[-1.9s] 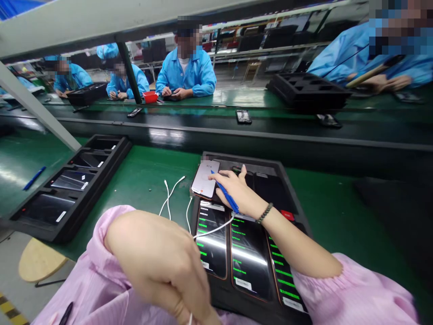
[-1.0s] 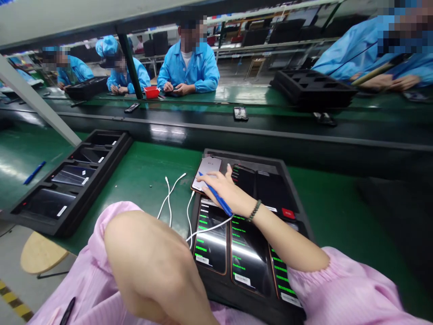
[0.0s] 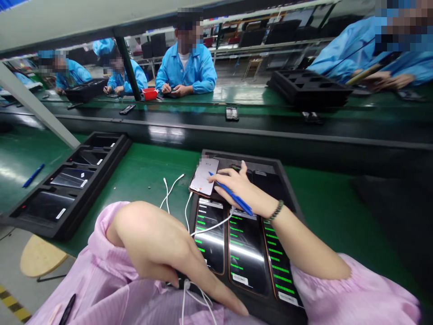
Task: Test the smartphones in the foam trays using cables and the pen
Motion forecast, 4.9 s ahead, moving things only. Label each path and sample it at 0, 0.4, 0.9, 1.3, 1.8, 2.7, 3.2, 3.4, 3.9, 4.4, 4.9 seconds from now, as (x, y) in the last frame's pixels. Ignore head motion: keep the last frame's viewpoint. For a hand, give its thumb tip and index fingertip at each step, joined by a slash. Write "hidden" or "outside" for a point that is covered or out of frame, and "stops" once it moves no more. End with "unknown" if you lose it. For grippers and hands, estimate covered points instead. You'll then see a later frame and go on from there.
blue pen: (232, 194) (234, 203) (247, 186) (225, 196) (226, 190) (225, 195) (251, 182) (252, 181) (251, 181) (243, 185) (219, 196)
white charging cable: (186, 211) (186, 213) (186, 216) (186, 217) (187, 217) (188, 217) (191, 231) (193, 236) (190, 239) (200, 253) (200, 253)
white charging cable: (167, 195) (167, 195) (167, 195) (167, 195) (167, 195) (167, 195) (167, 195) (167, 195) (167, 195) (164, 216) (163, 254)
left hand: (173, 278)/outside (180, 200)/(185, 200) (195, 197)/(187, 199) (194, 195)/(188, 198) (195, 195)/(187, 199) (195, 193)/(187, 195) (191, 194)/(188, 201) (190, 194)/(188, 202) (189, 200)/(184, 211) (172, 180)/(171, 181) (192, 202)/(187, 208)
right hand: (215, 187)/(207, 184) (217, 194)/(207, 193) (219, 176)/(212, 180) (209, 191)/(202, 190) (214, 185)/(208, 182) (212, 190)/(204, 188) (233, 175)/(226, 170) (234, 174)/(228, 170) (234, 174)/(226, 170) (227, 178)/(220, 175) (207, 193)/(203, 190)

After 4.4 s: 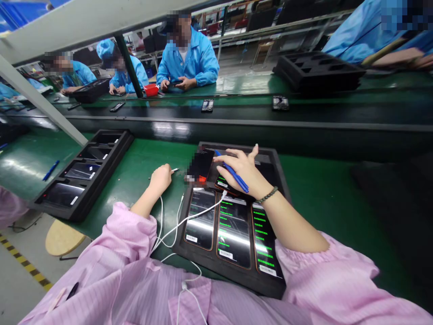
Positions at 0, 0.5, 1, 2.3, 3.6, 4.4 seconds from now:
blue pen: (233, 172) (211, 184) (211, 184) (209, 157) (257, 175) (266, 182)
white charging cable: (162, 202) (158, 230) (158, 234) (177, 220) (179, 193) (179, 193)
white charging cable: (197, 215) (197, 215) (197, 215) (197, 215) (197, 215) (185, 228)
left hand: (170, 171)/(170, 172) (188, 190)/(184, 196) (188, 189)/(184, 194) (188, 183)/(184, 191) (218, 184)/(206, 188) (230, 192)/(219, 196)
right hand: (218, 167)/(212, 164) (201, 181)/(197, 179) (201, 181)/(197, 181) (202, 157)/(205, 151) (239, 168)/(233, 172) (250, 171)/(240, 172)

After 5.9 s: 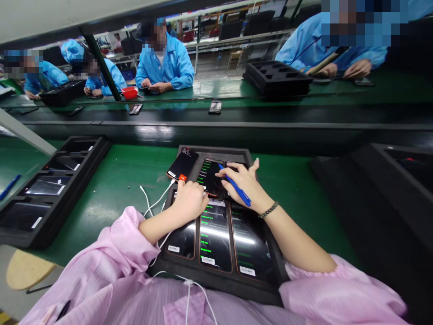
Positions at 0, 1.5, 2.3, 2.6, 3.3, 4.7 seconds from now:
blue pen: (235, 186) (224, 192) (224, 192) (224, 191) (223, 193) (267, 170)
white charging cable: (166, 238) (162, 240) (161, 242) (161, 242) (158, 238) (134, 206)
left hand: (205, 194)/(200, 197) (206, 195)/(197, 195) (206, 194)/(198, 194) (206, 194)/(199, 194) (201, 194)/(195, 197) (139, 175)/(132, 179)
right hand: (223, 180)/(216, 179) (209, 193)/(211, 185) (210, 196)/(211, 186) (209, 194)/(213, 186) (206, 195)/(212, 188) (250, 165)/(252, 166)

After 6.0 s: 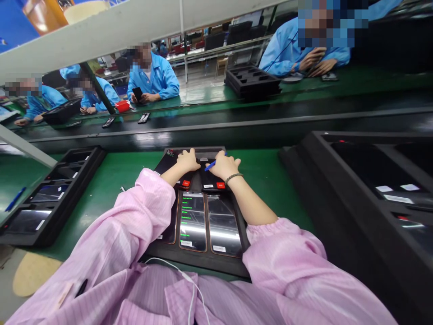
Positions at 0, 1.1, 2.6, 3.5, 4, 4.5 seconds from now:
blue pen: (212, 165) (211, 165) (211, 165) (213, 168) (224, 165) (194, 177)
orange-edged smartphone: (187, 177) (187, 177) (187, 176) (191, 171) (188, 167) (188, 167)
white charging cable: (147, 199) (147, 199) (147, 199) (147, 199) (147, 199) (138, 214)
left hand: (198, 168)/(193, 153) (198, 170)/(193, 150) (199, 167)/(194, 150) (202, 174)/(192, 151) (163, 158)/(164, 145) (162, 179)/(156, 186)
right hand: (207, 164)/(217, 158) (196, 171)/(217, 160) (198, 171)/(216, 161) (200, 172)/(217, 163) (217, 160)/(217, 159) (186, 176)/(185, 173)

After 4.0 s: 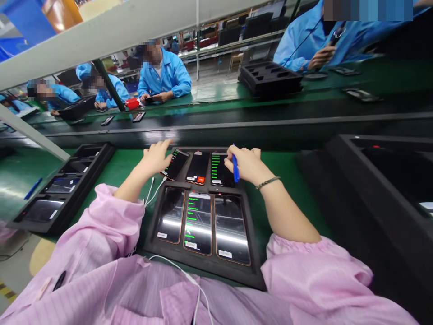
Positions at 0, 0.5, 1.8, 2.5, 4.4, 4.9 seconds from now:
blue pen: (235, 166) (202, 178) (174, 187) (190, 168) hidden hidden
white charging cable: (154, 196) (142, 211) (142, 198) stops
left hand: (171, 156)/(173, 143) (169, 178)/(162, 185) (148, 163)/(153, 153) (159, 162)/(160, 152) (188, 165)/(182, 160) (188, 158)/(178, 155)
right hand: (227, 161)/(227, 159) (193, 176)/(193, 173) (174, 184)/(168, 180) (188, 170)/(185, 165) unknown

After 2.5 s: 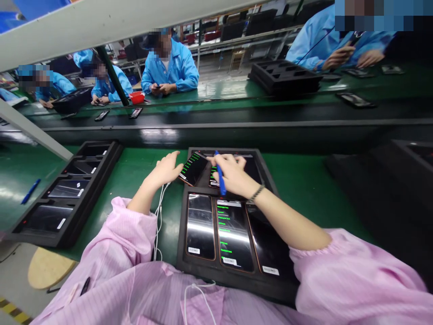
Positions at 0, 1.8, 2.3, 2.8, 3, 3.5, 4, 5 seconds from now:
blue pen: (220, 173) hidden hidden (363, 167) (312, 176) (278, 191) (306, 230) (280, 239)
left hand: (181, 165)/(179, 153) (211, 168)/(200, 162) (209, 160)/(196, 156) (193, 182)/(192, 154) (189, 187)/(190, 159) (195, 185)/(194, 160) (182, 198)/(174, 174) (213, 235)/(206, 208)

